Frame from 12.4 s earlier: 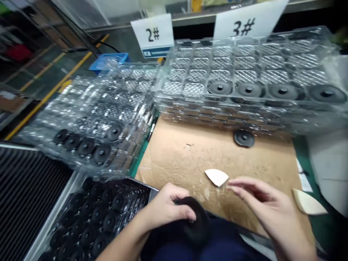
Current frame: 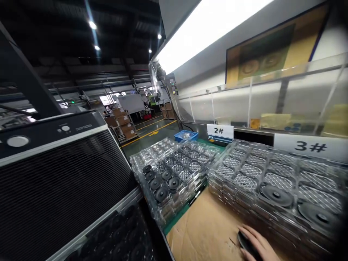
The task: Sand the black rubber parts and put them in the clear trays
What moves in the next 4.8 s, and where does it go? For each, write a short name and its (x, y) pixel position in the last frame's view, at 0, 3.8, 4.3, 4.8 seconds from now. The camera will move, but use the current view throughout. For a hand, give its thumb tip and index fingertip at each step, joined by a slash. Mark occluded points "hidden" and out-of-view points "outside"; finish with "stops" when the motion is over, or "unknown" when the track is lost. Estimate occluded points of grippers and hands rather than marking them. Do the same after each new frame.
black rubber part: (247, 245) hidden hidden outside

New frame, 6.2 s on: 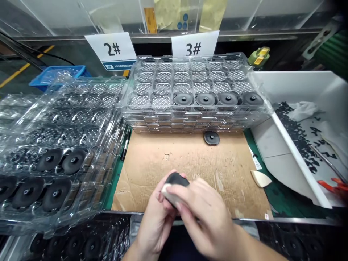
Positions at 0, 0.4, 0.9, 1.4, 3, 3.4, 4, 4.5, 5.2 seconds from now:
black rubber part: (176, 187) (172, 195) (182, 205) (194, 218) (180, 210) (183, 200) (175, 188) (179, 199) (178, 204)
white wedge sanding sponge: (169, 193) (175, 212) (191, 195) (200, 168) (195, 184) (185, 208) (193, 185) (174, 185) (188, 188)
left hand: (170, 190)/(172, 171) (174, 201)/(175, 175) unknown
right hand: (187, 202)/(172, 187) (185, 210)/(169, 196) (214, 225)/(191, 215) (212, 180)/(197, 171) (202, 183)/(193, 174) (214, 207)/(193, 205) (199, 181)/(191, 175) (183, 199)/(169, 185) (200, 186)/(189, 181)

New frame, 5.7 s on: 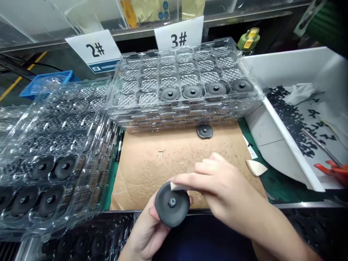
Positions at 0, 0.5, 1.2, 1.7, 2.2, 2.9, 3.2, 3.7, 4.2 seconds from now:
black rubber part: (172, 204) (168, 195) (164, 185) (159, 199) (159, 190) (160, 181) (153, 189) (164, 187) (173, 198)
white wedge sanding sponge: (178, 186) (143, 194) (144, 190) (174, 195) (137, 206) (134, 191) (189, 164) (187, 164) (190, 168)
right hand: (185, 193)/(162, 195) (174, 190)/(152, 192) (171, 206)/(153, 192) (183, 204)/(165, 196) (164, 201)/(144, 198) (163, 194)/(147, 182) (193, 165)/(187, 158) (195, 170)/(188, 164) (184, 206)/(179, 191)

